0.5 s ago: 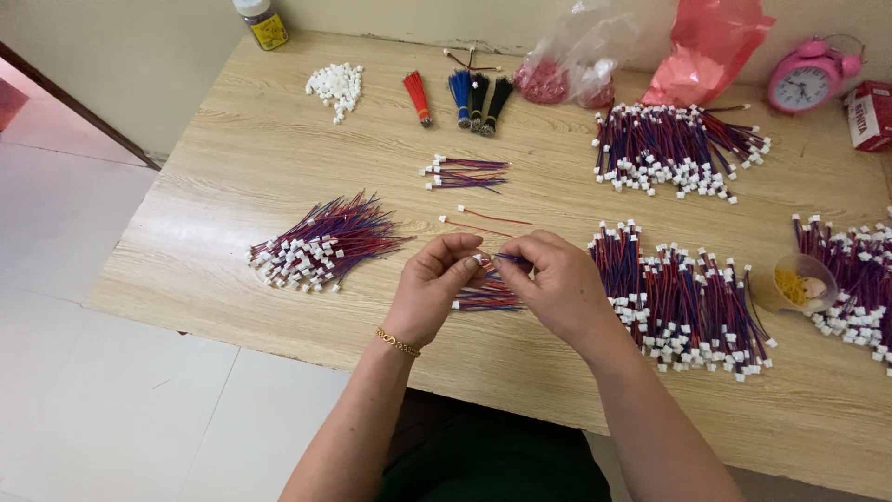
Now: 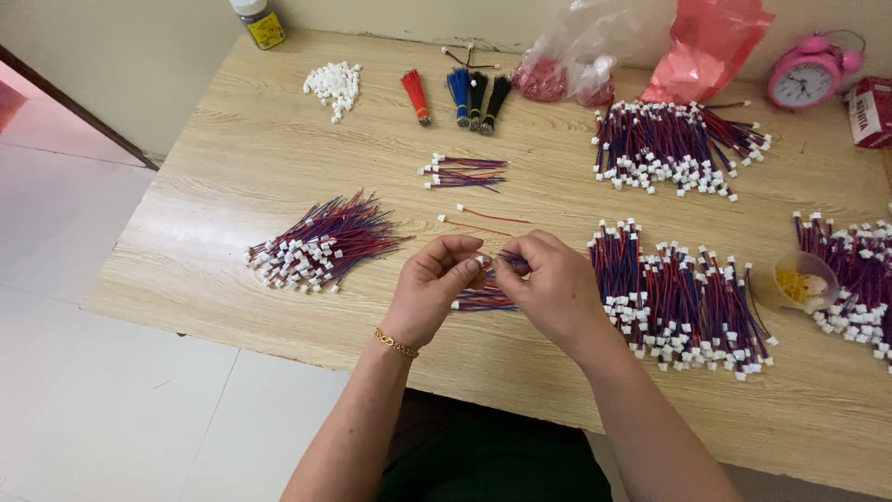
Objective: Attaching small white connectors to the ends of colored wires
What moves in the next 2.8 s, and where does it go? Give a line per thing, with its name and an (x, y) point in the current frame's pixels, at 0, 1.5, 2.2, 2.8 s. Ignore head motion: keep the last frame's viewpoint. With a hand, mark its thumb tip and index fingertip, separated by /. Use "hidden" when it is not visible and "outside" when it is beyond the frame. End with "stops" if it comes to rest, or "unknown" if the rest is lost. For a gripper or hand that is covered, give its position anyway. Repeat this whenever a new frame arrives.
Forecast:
red wire with white connector: (477, 227) (492, 232) (502, 248) (485, 261)
left hand: (477, 263)/(479, 244) (460, 252)/(458, 239) (464, 259)/(470, 248) (469, 263)/(473, 252)
right hand: (496, 264)/(503, 265) (492, 249)/(495, 246) (490, 260)/(487, 255) (488, 262)/(492, 264)

